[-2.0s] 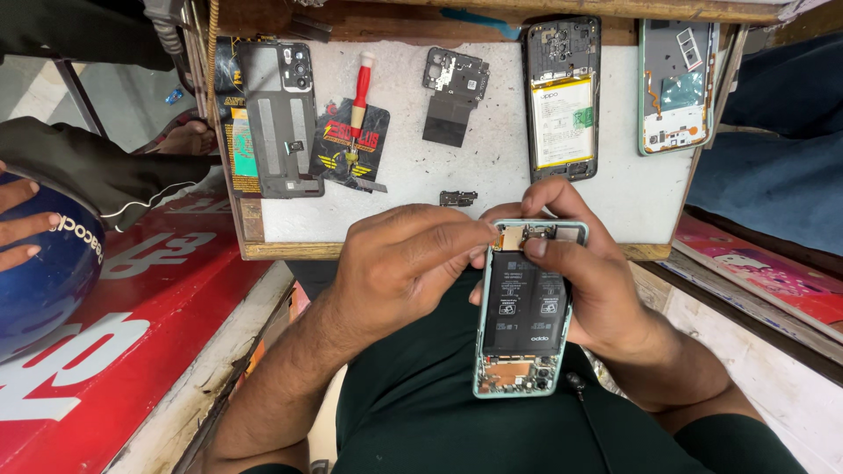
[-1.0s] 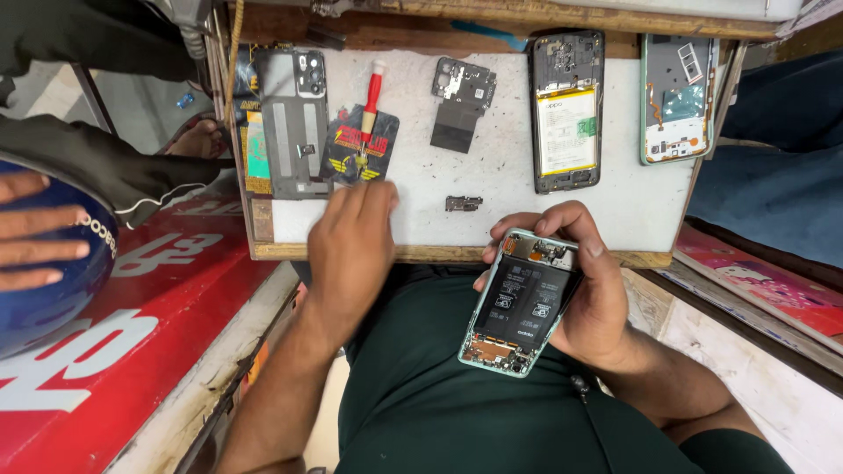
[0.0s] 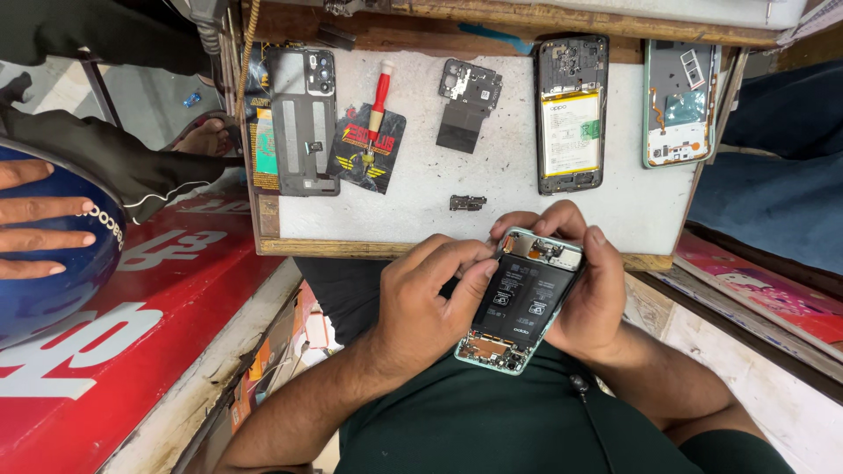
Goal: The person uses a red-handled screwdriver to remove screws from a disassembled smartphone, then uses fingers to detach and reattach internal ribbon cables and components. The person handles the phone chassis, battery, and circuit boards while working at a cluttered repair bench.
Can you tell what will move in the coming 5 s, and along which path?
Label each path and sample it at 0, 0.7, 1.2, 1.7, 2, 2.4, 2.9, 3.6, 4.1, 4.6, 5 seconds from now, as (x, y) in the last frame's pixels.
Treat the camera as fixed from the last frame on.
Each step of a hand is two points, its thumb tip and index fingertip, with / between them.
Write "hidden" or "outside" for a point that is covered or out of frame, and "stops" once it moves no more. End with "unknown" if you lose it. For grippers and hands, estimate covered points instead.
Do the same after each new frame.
mint-green phone chassis with black battery: (520, 302) (521, 307) (519, 306) (526, 306) (525, 307) (523, 311) (529, 318) (524, 318) (522, 329) (518, 330) (513, 330)
left hand: (491, 263)/(485, 250) (488, 272)/(483, 259) (495, 276)/(487, 261) (510, 288)/(505, 268) (510, 290)/(505, 270) (502, 287)/(494, 270) (523, 313)/(514, 291) (508, 311)/(498, 286) (488, 302)/(500, 272) (485, 288)/(493, 276) (479, 280)/(488, 271)
right hand: (594, 228)/(544, 236) (586, 236)/(537, 242) (587, 239)/(541, 246) (588, 238)/(546, 251) (587, 237)/(546, 250) (585, 239)/(544, 253) (576, 231)/(552, 258) (579, 240)/(550, 266) (584, 261)/(538, 278) (569, 260)/(527, 277) (562, 254)/(520, 273)

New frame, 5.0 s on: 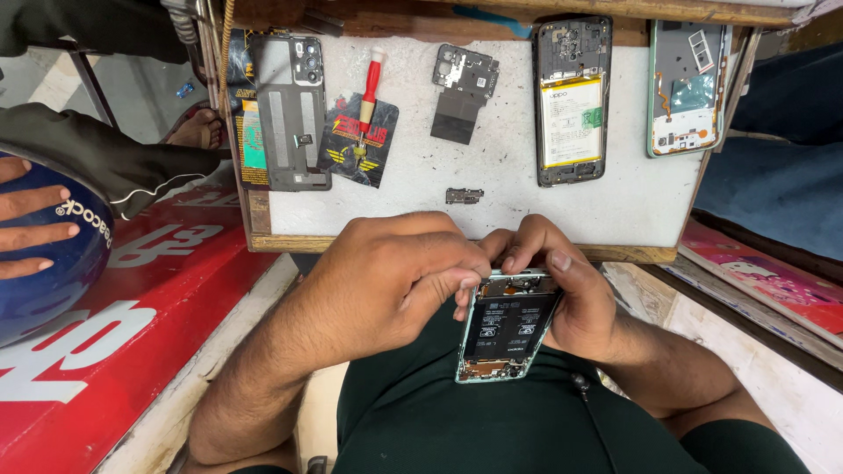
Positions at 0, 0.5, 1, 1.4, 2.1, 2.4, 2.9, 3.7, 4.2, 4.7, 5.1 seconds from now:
mint-green phone chassis with black battery: (507, 327) (504, 316) (507, 311) (508, 320) (514, 333) (510, 345) (523, 356) (510, 330) (504, 315) (502, 311) (499, 308)
left hand: (470, 277)/(479, 267) (478, 270)/(482, 245) (483, 268)/(492, 240) (467, 268)/(497, 236) (490, 268)/(492, 259) (488, 305)/(496, 291) (438, 312)/(446, 292) (378, 176)/(372, 163) (444, 266)/(444, 243) (462, 256)/(464, 238) (460, 254)/(464, 236)
right hand: (558, 247)/(514, 268) (544, 234)/(508, 249) (542, 224)/(504, 240) (541, 234)/(506, 246) (555, 249)/(517, 259) (518, 299)/(522, 285) (541, 351)/(539, 322) (516, 309)/(518, 262) (505, 284)/(503, 242) (500, 275)/(497, 235) (497, 271)/(494, 231)

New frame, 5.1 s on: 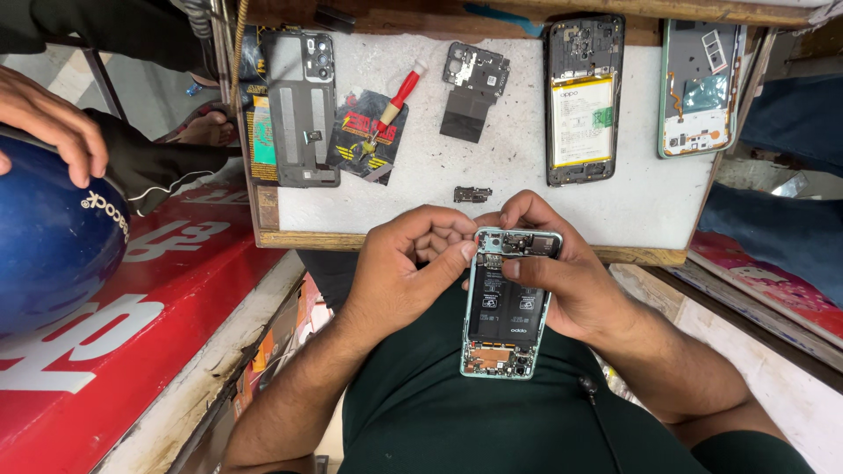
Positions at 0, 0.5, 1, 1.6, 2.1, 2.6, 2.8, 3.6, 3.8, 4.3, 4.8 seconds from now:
mint-green phone chassis with black battery: (507, 303) (507, 303) (547, 233) (504, 269) (474, 252) (474, 248) (474, 245) (471, 241) (475, 245) stops
red-handled screwdriver: (395, 107) (395, 107) (379, 120) (382, 164) (387, 241) (453, 256) (458, 258) (448, 244) (399, 226) (445, 247) (423, 185)
left hand: (469, 249)/(473, 231) (314, 188)/(310, 170) (398, 149)/(394, 126) (411, 153)/(394, 126) (395, 197)/(329, 144) (440, 203)/(403, 185) (441, 206)/(414, 200) (413, 201)/(385, 186) (382, 196)/(319, 169) (431, 206)/(388, 199) (423, 186)/(428, 160)
right hand: (505, 266)/(503, 226) (512, 258)/(503, 225) (570, 180)/(565, 141) (506, 220)/(498, 178) (466, 214)/(463, 177) (467, 207)/(464, 171) (469, 206)/(465, 172) (467, 205)/(464, 175) (469, 205)/(467, 174) stops

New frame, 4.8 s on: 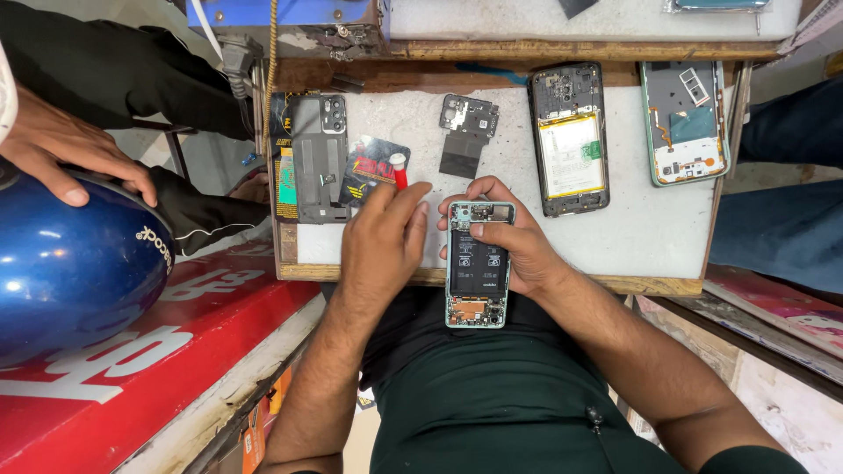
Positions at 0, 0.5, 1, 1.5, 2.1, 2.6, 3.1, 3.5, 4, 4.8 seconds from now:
red-handled screwdriver: (402, 184) (417, 213) (411, 222) (405, 231) (430, 256) (423, 254) (414, 260) (421, 257) (345, 197) (348, 199)
thin metal pry blade: hidden hidden hidden (384, 205) (384, 205) (384, 205) (384, 205) (384, 205) (384, 205) (421, 206)
left hand: (422, 207)/(425, 182) (434, 214)/(377, 184) (459, 223)/(439, 210) (427, 231)/(378, 220) (453, 251)/(423, 264) (431, 261)/(413, 265) (419, 264)/(410, 245) (421, 261)/(424, 242) (350, 200)/(340, 177) (403, 218)/(396, 215)
right hand: (471, 229)/(467, 197) (471, 227)/(469, 197) (470, 226)/(468, 196) (478, 222)/(473, 194) (473, 227)/(474, 196) (475, 232)/(475, 195) (471, 242)/(475, 203) (467, 239)/(471, 204) (481, 224)/(486, 187) (478, 227)/(483, 191)

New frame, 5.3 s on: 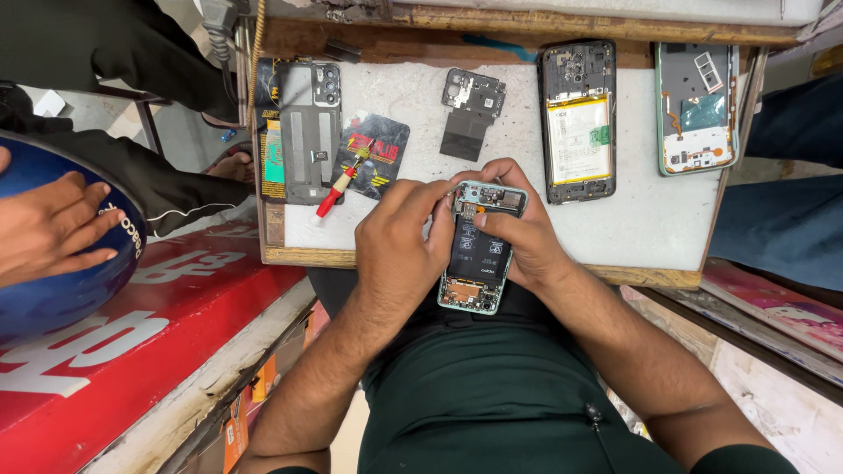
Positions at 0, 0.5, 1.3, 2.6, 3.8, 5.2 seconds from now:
mint-green phone chassis with black battery: (481, 248) (484, 246) (502, 236) (516, 215) (518, 214) (514, 208)
left hand: (447, 201)/(446, 184) (454, 201)/(454, 180) (429, 186)/(445, 166) (443, 190)/(450, 170) (457, 177)/(455, 173) (439, 173)/(438, 158)
right hand: (478, 220)/(483, 177) (481, 216)/(484, 171) (478, 215)/(469, 166) (474, 204)/(449, 155) (477, 203)/(447, 148) (469, 200)/(445, 142)

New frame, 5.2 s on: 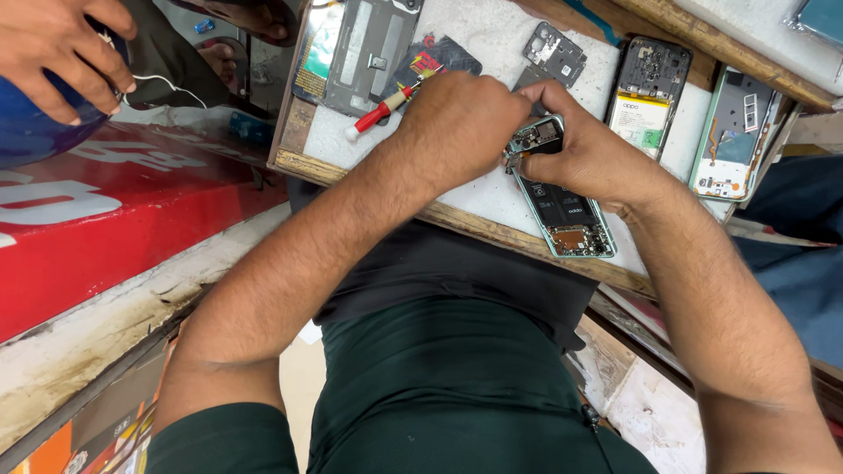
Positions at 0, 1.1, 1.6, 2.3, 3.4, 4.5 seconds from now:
mint-green phone chassis with black battery: (560, 188) (561, 182) (566, 179) (573, 194) (611, 268) (625, 281)
left hand: (493, 135)/(498, 120) (508, 127)/(550, 101) (513, 130)/(513, 106) (507, 92)/(513, 85) (428, 147)/(431, 133) (433, 145)/(437, 131)
right hand: (519, 169)/(512, 106) (522, 165)/(520, 83) (529, 166)/(514, 92) (567, 170)/(554, 77) (604, 254)/(624, 146) (617, 259)/(644, 159)

